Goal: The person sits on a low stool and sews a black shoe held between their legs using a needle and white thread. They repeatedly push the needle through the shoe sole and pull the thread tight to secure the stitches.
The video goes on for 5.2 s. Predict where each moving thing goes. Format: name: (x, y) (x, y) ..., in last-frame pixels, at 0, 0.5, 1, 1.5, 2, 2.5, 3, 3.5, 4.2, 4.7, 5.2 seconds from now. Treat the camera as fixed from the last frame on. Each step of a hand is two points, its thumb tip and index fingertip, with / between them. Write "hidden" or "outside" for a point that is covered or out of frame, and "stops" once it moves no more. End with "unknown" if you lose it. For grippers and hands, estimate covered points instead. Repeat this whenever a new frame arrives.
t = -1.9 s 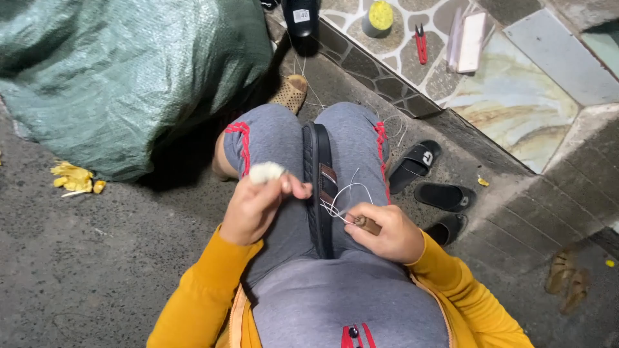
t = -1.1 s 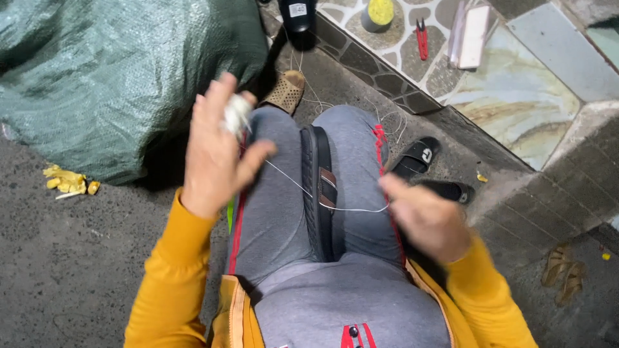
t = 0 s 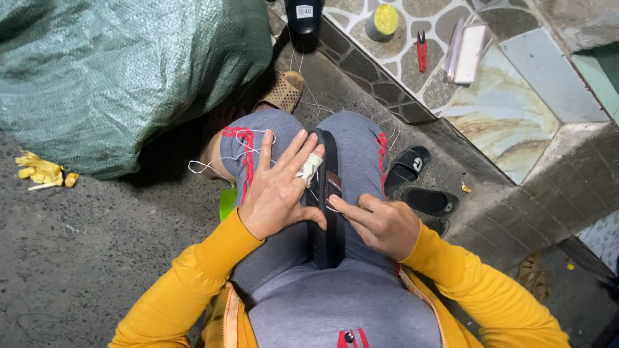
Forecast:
wooden-handled sewing awl: (348, 208) (345, 206) (354, 212) (367, 212) (382, 228) (357, 222) (359, 215) (361, 208) (329, 204) (349, 208) (350, 206)
white thread: (242, 149) (242, 149) (317, 204) (343, 218) (343, 214) (334, 218) (382, 190) (336, 215) (290, 159) (366, 186) (366, 186)
left hand: (328, 228)/(324, 147) (326, 230)/(317, 161) (313, 215)/(319, 217) (316, 210)/(300, 217) (328, 215)/(315, 220) (321, 241)/(297, 248) (299, 223)/(291, 194) (294, 194)/(305, 206) (240, 45)/(247, 67) (322, 231)/(318, 149) (327, 235)/(325, 151)
right hand: (351, 213)/(331, 202) (338, 213)/(330, 204) (344, 221)/(333, 210) (402, 223)/(374, 213) (387, 239)/(370, 224) (362, 233)/(347, 218) (565, 135)/(564, 122) (349, 214)/(349, 207) (328, 204)/(330, 202) (358, 219)/(334, 202) (362, 217)/(332, 199)

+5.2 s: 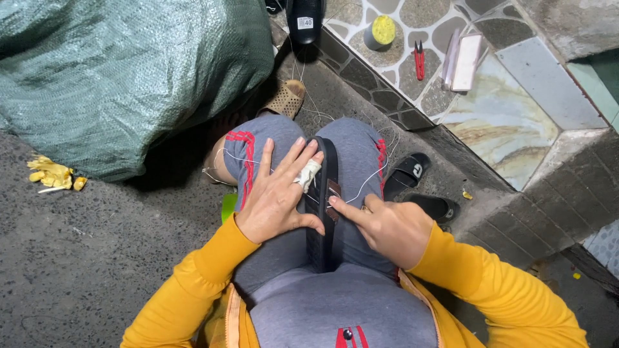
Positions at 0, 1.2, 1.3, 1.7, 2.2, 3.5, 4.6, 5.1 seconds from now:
wooden-handled sewing awl: (346, 208) (349, 207) (350, 206) (373, 205) (359, 217) (353, 225) (346, 199) (347, 199)
white thread: (363, 187) (351, 193) (351, 193) (349, 203) (343, 205) (350, 177) (342, 161) (342, 161)
left hand: (324, 235)/(323, 154) (304, 203)/(304, 205) (306, 202)/(299, 209) (313, 199)/(301, 208) (337, 205)/(310, 215) (337, 113)/(336, 135) (322, 227)/(323, 145) (326, 226)/(325, 147)
right hand: (358, 218)/(329, 201) (342, 215)/(327, 205) (343, 217)/(328, 207) (404, 215)/(375, 203) (367, 223)/(349, 213) (338, 232)/(342, 232) (357, 206)/(333, 195) (360, 208)/(333, 195)

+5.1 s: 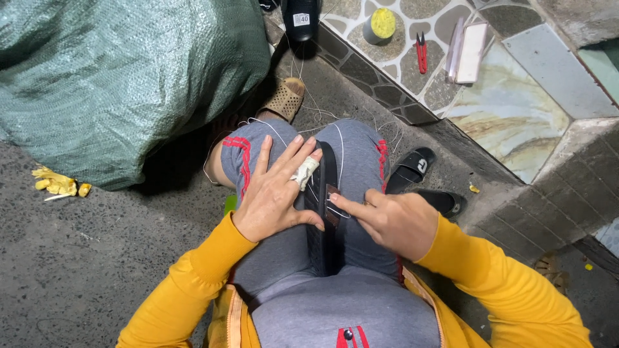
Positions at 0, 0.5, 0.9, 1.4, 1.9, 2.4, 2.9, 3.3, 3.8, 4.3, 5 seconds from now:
black sandal with brown strap: (326, 205) (323, 202) (322, 210) (322, 204) (326, 221) (333, 231) (323, 232) (323, 214) (327, 211) (322, 212) (322, 212)
wooden-handled sewing awl: (345, 204) (343, 201) (345, 203) (339, 202) (350, 228) (354, 247) (345, 235) (352, 218) (382, 224) (361, 228) (361, 236)
white thread: (339, 212) (339, 212) (339, 212) (339, 212) (363, 188) (247, 237) (241, 253) (314, 220) (349, 217) (344, 222) (342, 216)
left hand: (324, 231)/(322, 151) (326, 226)/(316, 147) (325, 236)/(320, 156) (323, 229)/(317, 149) (290, 243)/(284, 251) (308, 272)/(296, 283) (301, 266)/(313, 265) (310, 221)/(310, 214) (308, 211)/(302, 216) (333, 219)/(308, 230) (286, 237)/(287, 237)
right hand: (359, 212)/(331, 200) (340, 207)/(326, 196) (348, 214)/(333, 204) (337, 207)/(322, 198) (342, 237)/(336, 226) (348, 254)/(342, 237) (340, 243)/(327, 229) (344, 226)/(328, 216) (416, 232)/(381, 222) (368, 233)/(358, 227) (370, 244)/(354, 235)

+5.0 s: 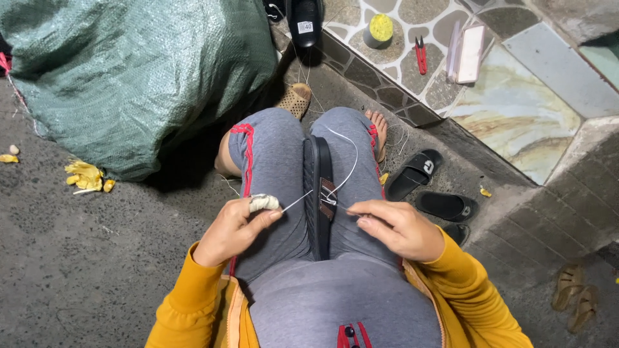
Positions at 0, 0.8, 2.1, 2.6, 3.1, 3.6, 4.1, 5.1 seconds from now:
wooden-handled sewing awl: (353, 212) hidden (341, 193) (342, 193) (340, 189) (339, 191) (337, 190) (347, 189)
white thread: (334, 191) (379, 198) (290, 170) (235, 149) (235, 149) (235, 149) (235, 149) (309, 190)
left hand: (282, 211)/(283, 212) (278, 226)/(279, 227) (259, 141)/(246, 113) (317, 218)/(317, 141) (322, 212)/(316, 137) (312, 210)/(304, 172) (317, 215)/(312, 141) (306, 187)/(298, 190)
right hand: (361, 218)/(347, 212) outside/(615, 227) (348, 202)/(326, 183) (349, 204)/(328, 185) (343, 195)/(325, 184) stops

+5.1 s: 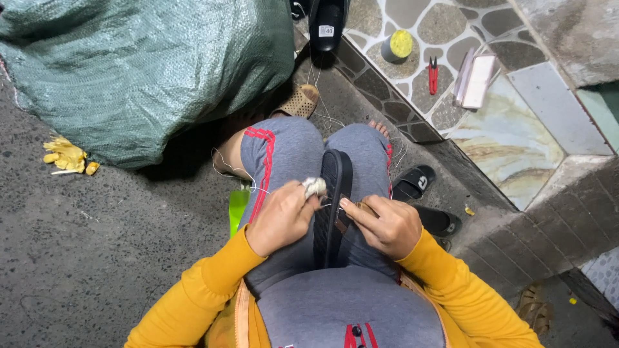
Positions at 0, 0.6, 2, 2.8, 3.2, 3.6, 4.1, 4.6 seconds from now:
wooden-handled sewing awl: (363, 208) (372, 231) (366, 246) (366, 210) (369, 200) (357, 208) (355, 204) (353, 202)
white thread: (324, 205) (353, 209) (363, 229) (340, 225) (322, 190) (319, 200) stops
left hand: (320, 201)/(311, 203) (308, 174)/(302, 183) (334, 234)/(320, 226) (352, 111)/(354, 138) (300, 57)/(301, 72) (319, 206)/(317, 140) (331, 224)/(334, 150) (332, 225)/(331, 156)
right hand: (354, 215)/(341, 204) (384, 239)/(365, 224) (368, 252)/(360, 242) (348, 227)/(346, 222) (359, 206)/(351, 184) (364, 217)/(344, 200) (364, 214)/(340, 199) (346, 208)/(335, 199)

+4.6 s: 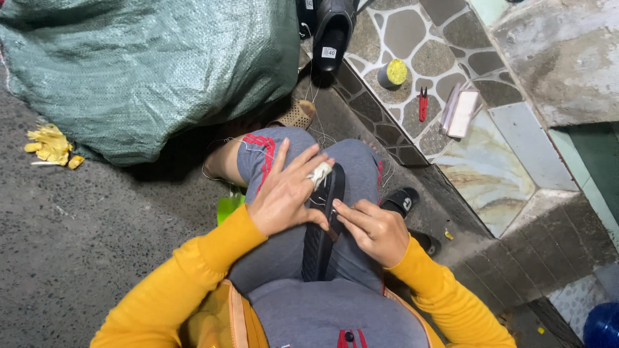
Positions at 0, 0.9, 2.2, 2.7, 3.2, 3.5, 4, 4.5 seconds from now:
wooden-handled sewing awl: (349, 211) (358, 212) (354, 226) (376, 251) (362, 225) (364, 217) (369, 192) (356, 209)
white thread: (327, 205) (332, 208) (344, 216) (351, 223) (346, 220) (342, 210) (314, 174) (368, 175)
left hand: (327, 232)/(331, 165) (320, 210)/(307, 201) (324, 230)/(305, 235) (325, 231)/(299, 237) (314, 197)/(327, 196) (355, 146)/(346, 158) (292, 66)/(291, 80) (325, 227)/(340, 152)
right hand: (341, 217)/(332, 207) (365, 223)/(348, 209) (358, 232)/(350, 225) (380, 253)/(366, 247) (349, 233)/(355, 215) (347, 237)/(347, 231) (355, 201)/(354, 183) (362, 215)/(340, 202)

